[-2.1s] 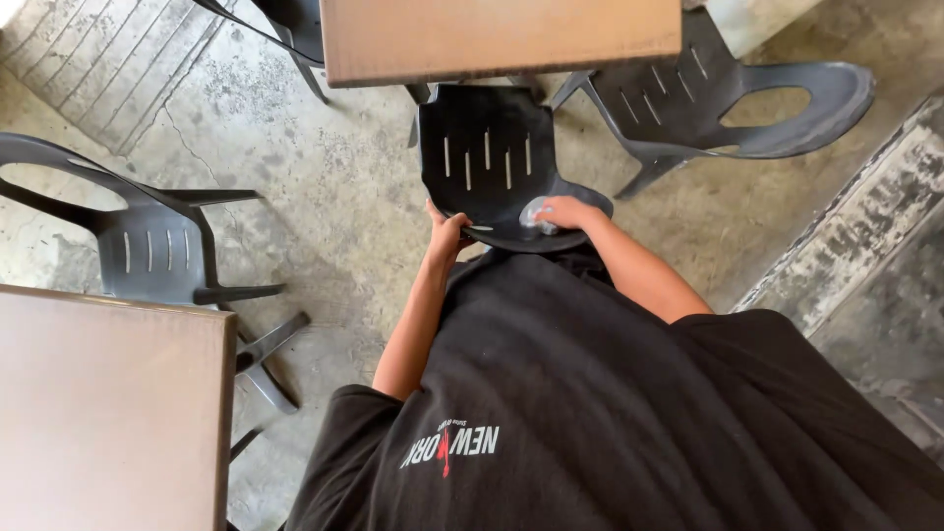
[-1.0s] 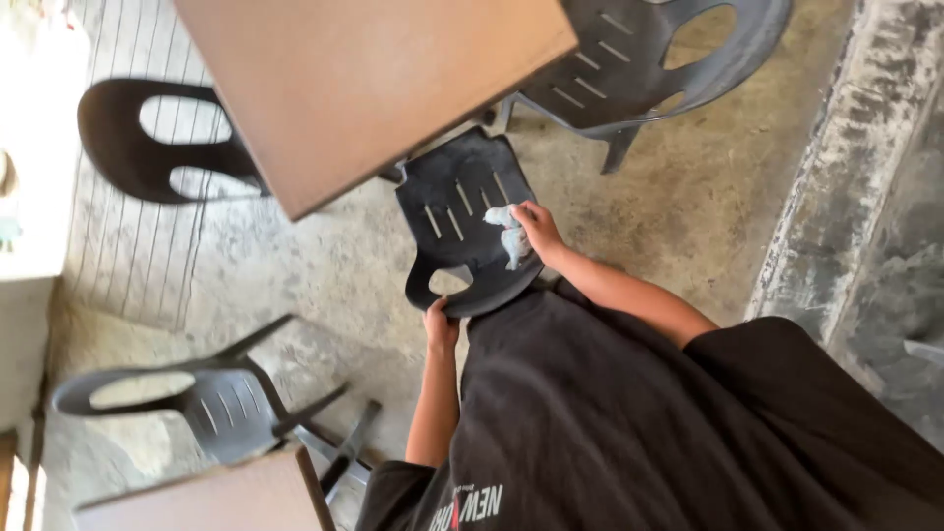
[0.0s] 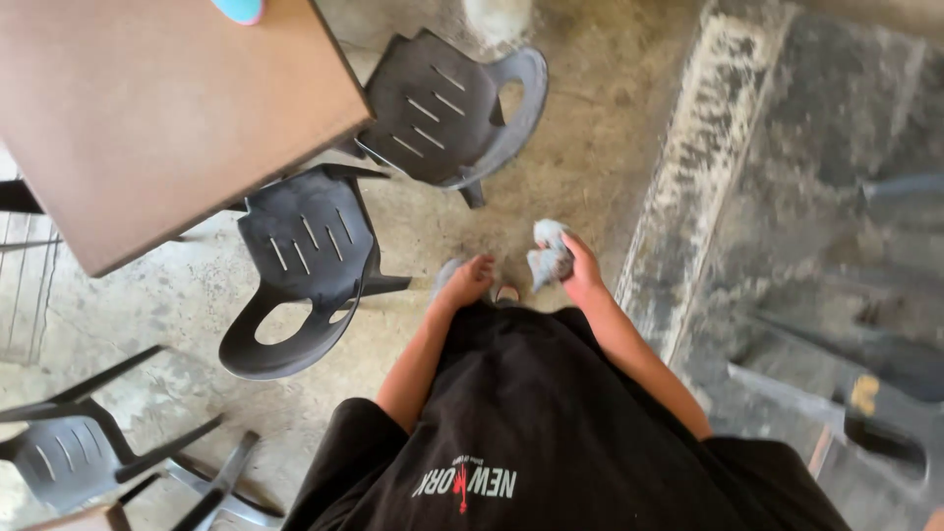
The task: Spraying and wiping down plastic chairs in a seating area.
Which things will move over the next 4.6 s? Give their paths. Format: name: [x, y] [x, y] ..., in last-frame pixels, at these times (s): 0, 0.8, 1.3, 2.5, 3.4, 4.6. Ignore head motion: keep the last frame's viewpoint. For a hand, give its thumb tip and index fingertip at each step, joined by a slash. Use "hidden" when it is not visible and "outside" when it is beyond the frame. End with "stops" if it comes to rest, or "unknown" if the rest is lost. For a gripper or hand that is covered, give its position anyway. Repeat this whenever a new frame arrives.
black plastic chair: [454, 118] [551, 107] [560, 112] [583, 127] [637, 105] outside
gray cleaning cloth: [549, 254] [719, 110] [728, 133] hidden hidden outside
left hand: [492, 282]/[493, 260] [609, 173]/[601, 140] [627, 170]/[600, 151] [590, 204]/[562, 211] [605, 202]/[596, 198] [468, 179]/[459, 175]
right hand: [559, 229]/[553, 230] [724, 80]/[722, 88] [704, 110]/[704, 111] [712, 128]/[710, 124] [792, 123]/[802, 123] outside/[725, 16]

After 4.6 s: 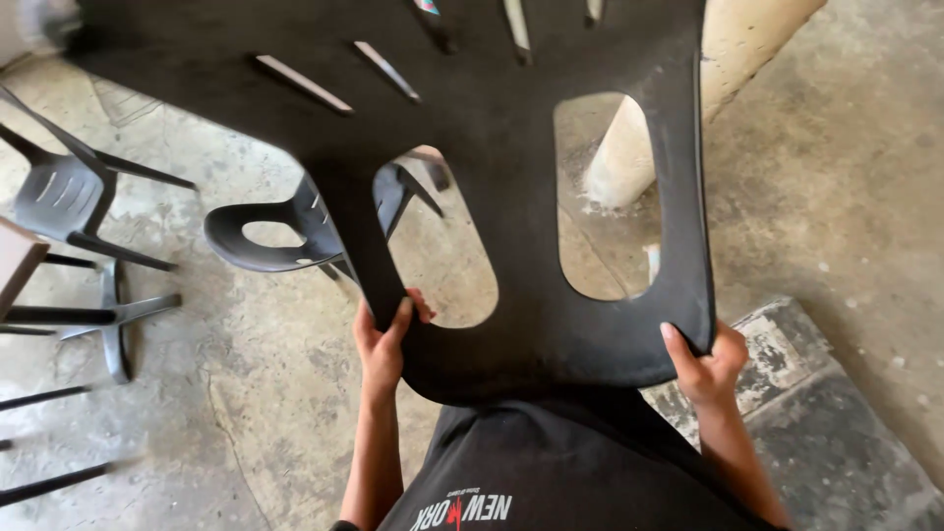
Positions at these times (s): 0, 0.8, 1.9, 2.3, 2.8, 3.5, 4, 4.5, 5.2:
black plastic chair: [487, 133] [392, 91] outside outside outside outside outside outside outside
gray cleaning cloth: [652, 263] hidden hidden outside outside [470, 42] [471, 36] [483, 36] [451, 23]
left hand: [407, 301]/[403, 293] [381, 239]/[385, 237] [291, 33]/outside [326, 60]/[297, 48] outside outside outside outside [431, 5]/outside
right hand: [670, 322]/[681, 350] [589, 155]/[611, 169] outside outside outside [454, 25]/[450, 12] [465, 26]/[458, 11] [480, 27]/[477, 13] [446, 15]/[438, 6]

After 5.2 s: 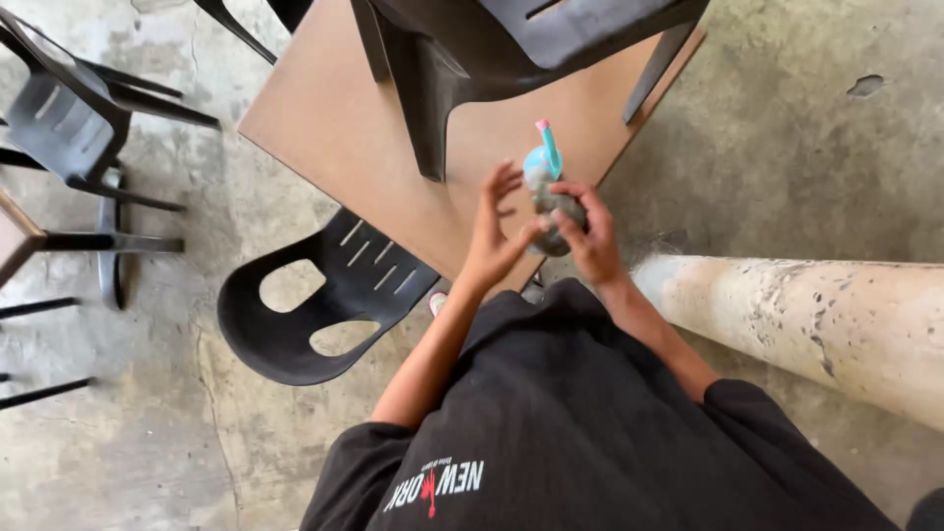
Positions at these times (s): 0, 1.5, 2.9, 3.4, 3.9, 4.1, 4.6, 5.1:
black plastic chair: [509, 37] [509, 37] outside [765, 41] [679, 156] [688, 198] [819, 330] [819, 330]
gray cleaning cloth: [555, 218] [516, 288] [551, 144] [512, 156] [495, 95] [489, 92] [503, 36] [535, 24]
blue and pink spray bottle: [543, 159] [609, 257] [739, 181] [710, 241] [659, 291] [680, 260] [680, 79] [688, 73]
left hand: [538, 209]/[505, 157] [505, 275]/[511, 289] [515, 82]/[500, 84] [599, 101]/[594, 73] [595, 81]/[581, 55] [592, 78]/[579, 48] [579, 81]/[568, 29] [583, 106]/[586, 53]
right hand: [552, 209]/[549, 187] [599, 234]/[602, 202] [692, 170]/[687, 119] [663, 220]/[674, 175] [638, 244]/[645, 225] [669, 217]/[668, 187] [661, 6]/outside outside

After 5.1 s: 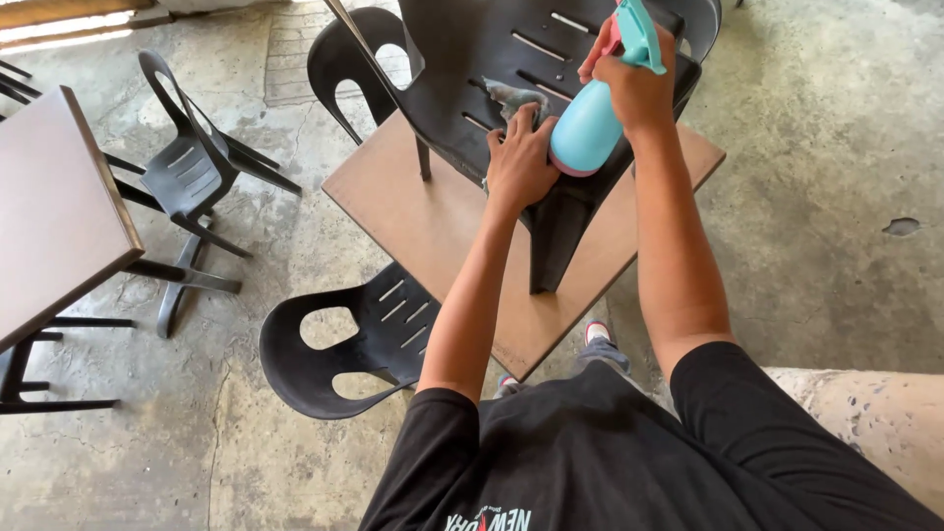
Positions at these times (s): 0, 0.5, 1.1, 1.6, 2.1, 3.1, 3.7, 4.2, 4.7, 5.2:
gray cleaning cloth: [516, 100] [508, 103] [509, 107] [506, 103] [523, 104] [529, 97] [529, 93] [524, 96] [524, 92] [538, 93]
blue and pink spray bottle: [597, 112] [585, 110] [578, 120] [578, 119] [603, 133] [636, 140] [633, 138] [638, 138] [641, 137] [657, 236]
left hand: [551, 161]/[553, 123] [553, 165]/[549, 124] [553, 166]/[547, 124] [554, 161]/[547, 124] [564, 156]/[561, 125] [572, 130]/[565, 117] [572, 127]/[563, 117] [569, 130]/[559, 119] [571, 128]/[562, 120] [583, 126]/[576, 117]
right hand: [603, 72]/[593, 53] [589, 74]/[576, 48] [581, 69]/[562, 58] [588, 73]/[580, 60] [621, 109]/[621, 80] [659, 130]/[676, 100] [657, 138]/[675, 125] [666, 135]/[689, 113] [668, 136]/[692, 113] [672, 219]/[691, 196]

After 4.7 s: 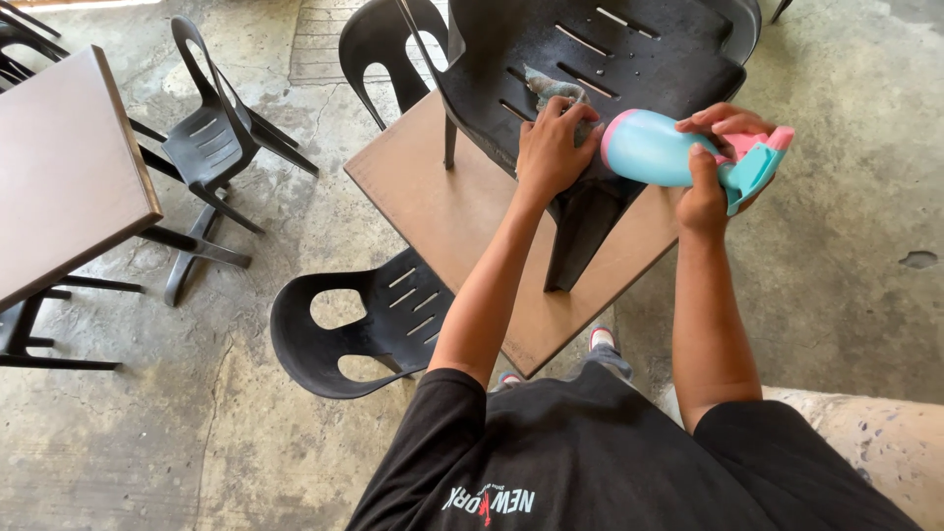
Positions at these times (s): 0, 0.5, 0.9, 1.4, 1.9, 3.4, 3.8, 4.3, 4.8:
gray cleaning cloth: [555, 91] [569, 93] [564, 94] [555, 131] [558, 127] [511, 179] [547, 174] [472, 127] [491, 125]
blue and pink spray bottle: [668, 152] [667, 257] [614, 322] [523, 303] [538, 305] [514, 311] stops
left hand: [599, 133]/[590, 123] [611, 132]/[605, 122] [606, 126]/[595, 122] [586, 117]/[567, 132] [581, 119]/[565, 132] [458, 106]/[462, 78] [462, 111]/[439, 74] [453, 107]/[412, 86] [477, 106]/[433, 77]
right hand: [697, 153]/[725, 132] [692, 237]/[715, 216] [612, 288]/[616, 265] [508, 303]/[513, 278] [539, 327]/[540, 286] [515, 156]/[489, 123] [543, 161]/[516, 138] [480, 157]/[451, 127] [487, 125]/[477, 86]

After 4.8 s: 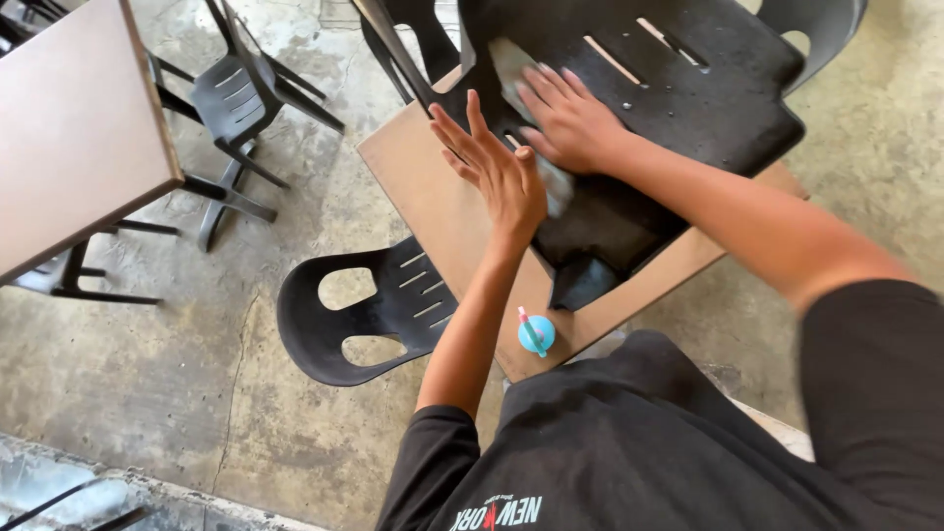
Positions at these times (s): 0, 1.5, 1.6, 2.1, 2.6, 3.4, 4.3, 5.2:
gray cleaning cloth: [537, 133] [638, 148] [660, 142] [605, 158] [595, 52] [724, 84] [744, 93] [773, 72]
left hand: [523, 144]/[472, 96] [552, 132]/[503, 92] [554, 136]/[504, 98] [523, 65]/[465, 40] [536, 69]/[479, 37] [527, 53]/[473, 30] [516, 49]/[476, 26] [641, 249]/[600, 215]
right hand: [531, 134]/[524, 84] [670, 207]/[641, 142] [644, 152]/[621, 92] [615, 171]/[579, 131] [590, 19]/outside [709, 81]/[719, 15] [741, 140]/[745, 75] [775, 50]/[769, 4]

